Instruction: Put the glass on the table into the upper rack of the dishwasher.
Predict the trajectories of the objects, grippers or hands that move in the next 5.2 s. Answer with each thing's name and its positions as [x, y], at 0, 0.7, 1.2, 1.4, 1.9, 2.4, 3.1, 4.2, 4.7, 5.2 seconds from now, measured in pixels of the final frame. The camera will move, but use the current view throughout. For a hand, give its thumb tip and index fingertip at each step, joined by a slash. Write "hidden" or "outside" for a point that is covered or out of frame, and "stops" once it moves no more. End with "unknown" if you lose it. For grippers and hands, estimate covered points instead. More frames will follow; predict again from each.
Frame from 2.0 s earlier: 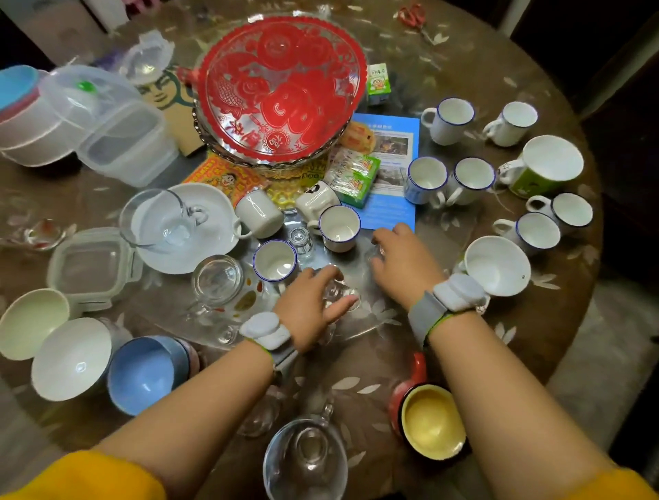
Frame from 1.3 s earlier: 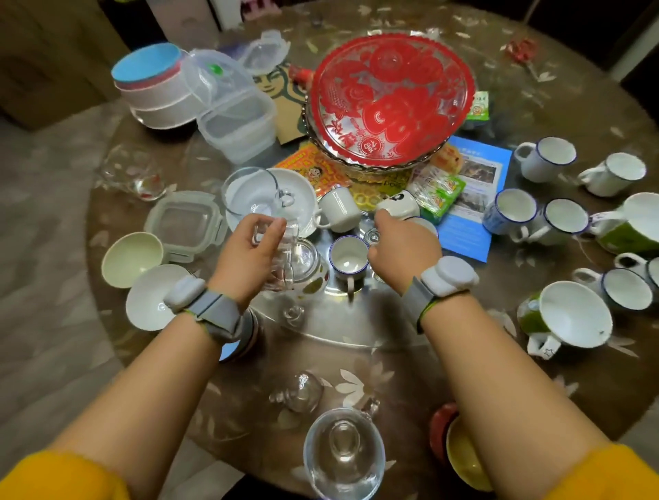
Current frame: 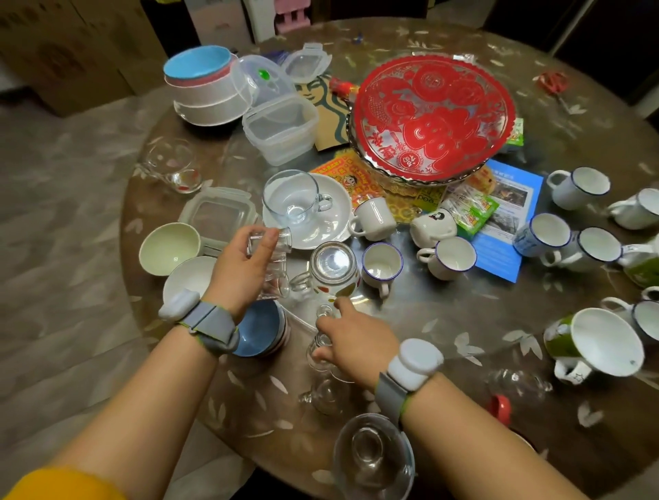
bunch of small clear glasses: [271, 263] [273, 291] [275, 294] [240, 307] outside outside hidden hidden hidden hidden
small clear shot glass: [328, 312] [315, 330] [347, 285] [307, 277] outside outside hidden hidden hidden hidden
small clear shot glass: [321, 353] [312, 350] [362, 315] [325, 307] [23, 428] outside hidden hidden hidden hidden
left hand: [282, 223]/[278, 233] [281, 259]/[281, 263] [274, 259]/[279, 262] [234, 267]/[246, 271] outside unknown
right hand: [313, 347]/[321, 326] [303, 339]/[317, 322] [364, 275]/[355, 286] [328, 264]/[317, 277] outside outside unknown

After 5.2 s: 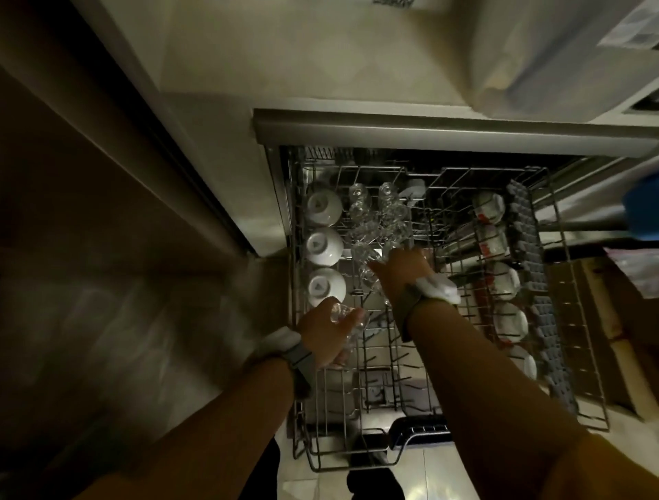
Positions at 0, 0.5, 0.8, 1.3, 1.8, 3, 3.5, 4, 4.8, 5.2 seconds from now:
bunch of small clear glasses: [348, 326] [345, 329] [345, 330] [357, 324] [359, 313] [361, 310] [362, 311] [363, 310] stops
small clear shot glass: hidden hidden hidden [415, 306] [399, 297] [400, 258] [406, 262] [404, 267] [401, 266] [398, 267]
left hand: [365, 309]/[351, 313] [360, 313]/[344, 307] [362, 310]/[345, 306] [376, 307]/[357, 314] [376, 298]/[361, 299] [377, 297]/[356, 291] [379, 298]/[359, 290] [381, 297]/[363, 296] [383, 297]/[364, 289] [382, 292]/[361, 290]
right hand: [370, 260]/[385, 263] [357, 264]/[382, 269] [373, 255]/[384, 269] [400, 296]/[401, 297] [390, 300]/[388, 280] [391, 262]/[407, 249] [399, 261]/[419, 264] [414, 275]/[409, 261] [394, 274]/[403, 260] [392, 271]/[394, 265]

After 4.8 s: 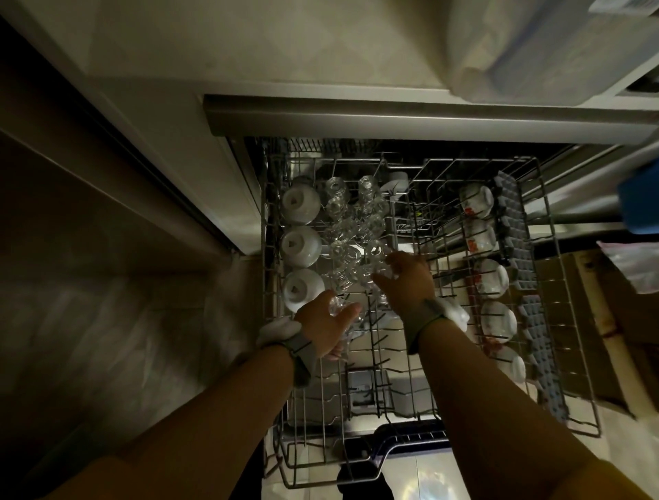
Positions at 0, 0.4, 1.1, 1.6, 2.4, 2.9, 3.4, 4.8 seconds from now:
bunch of small clear glasses: [344, 314] [340, 311] [341, 313] [341, 320] [348, 284] [350, 281] [353, 279] [348, 347]
small clear shot glass: [381, 266] [378, 268] [381, 251] stops
right hand: [374, 275]/[383, 260] [371, 272]/[373, 266] [374, 252]/[387, 242] [351, 332]/[342, 300] [389, 303]/[393, 297] [388, 310]/[391, 305] [378, 315]/[378, 311] [346, 355]/[356, 341]

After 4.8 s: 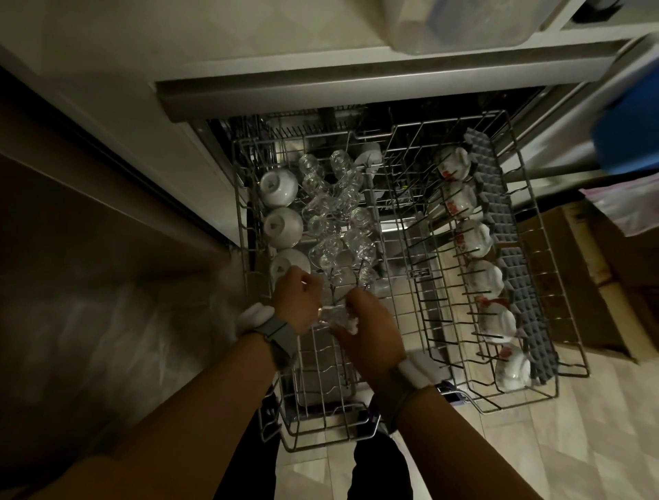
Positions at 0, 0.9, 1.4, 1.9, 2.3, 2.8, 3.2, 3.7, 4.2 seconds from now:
bunch of small clear glasses: [332, 313] [341, 285] [334, 295] [360, 300] hidden hidden hidden hidden hidden
left hand: [320, 278]/[314, 284] [334, 291]/[335, 274] [316, 305]/[321, 283] [325, 347]/[327, 323] [549, 417]/[543, 391] outside unknown
right hand: [329, 321]/[338, 306] [362, 298]/[374, 288] [333, 313]/[338, 301] [391, 342]/[384, 320] [593, 462]/[584, 442] unknown

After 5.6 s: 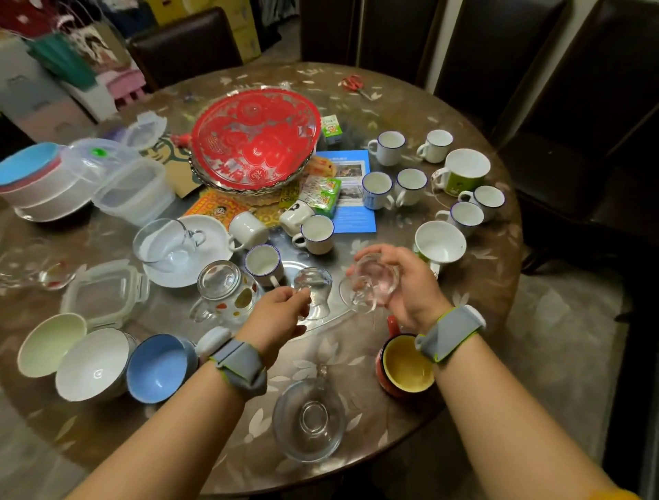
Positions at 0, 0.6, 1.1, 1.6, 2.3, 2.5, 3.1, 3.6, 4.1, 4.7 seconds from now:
clear glass teacup with handle: [313, 290] [313, 288] [236, 310] outside hidden hidden hidden hidden hidden hidden
clear glass teacup with handle: [371, 282] [325, 302] [264, 314] outside hidden hidden hidden hidden hidden hidden
left hand: [308, 287]/[310, 302] [301, 283]/[303, 303] [222, 316]/[228, 326] outside unknown
right hand: [373, 256]/[355, 259] [320, 259]/[306, 267] [252, 273]/[245, 274] outside unknown

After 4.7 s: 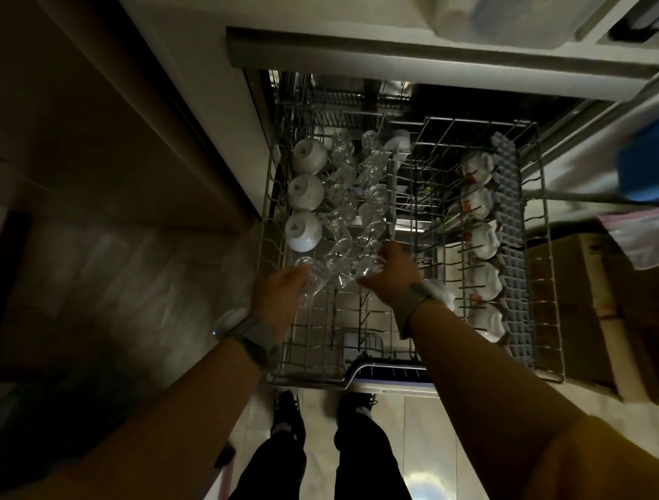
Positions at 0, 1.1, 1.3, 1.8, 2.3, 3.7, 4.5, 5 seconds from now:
clear glass teacup with handle: [311, 276] [320, 290] [321, 290] [327, 289] [347, 311] [333, 291] stops
left hand: [307, 259]/[314, 284] [315, 275]/[322, 291] [316, 275]/[321, 292] [311, 286]/[319, 281] [332, 281]/[345, 296] [308, 305]/[309, 306] [313, 311]/[313, 311] [335, 292]/[319, 272]
right hand: [356, 279]/[374, 254] [377, 281]/[376, 259] [378, 278]/[377, 256] [363, 289]/[368, 264] [353, 315]/[350, 287] [327, 305]/[341, 270] [333, 304]/[337, 285] [340, 305]/[340, 289]

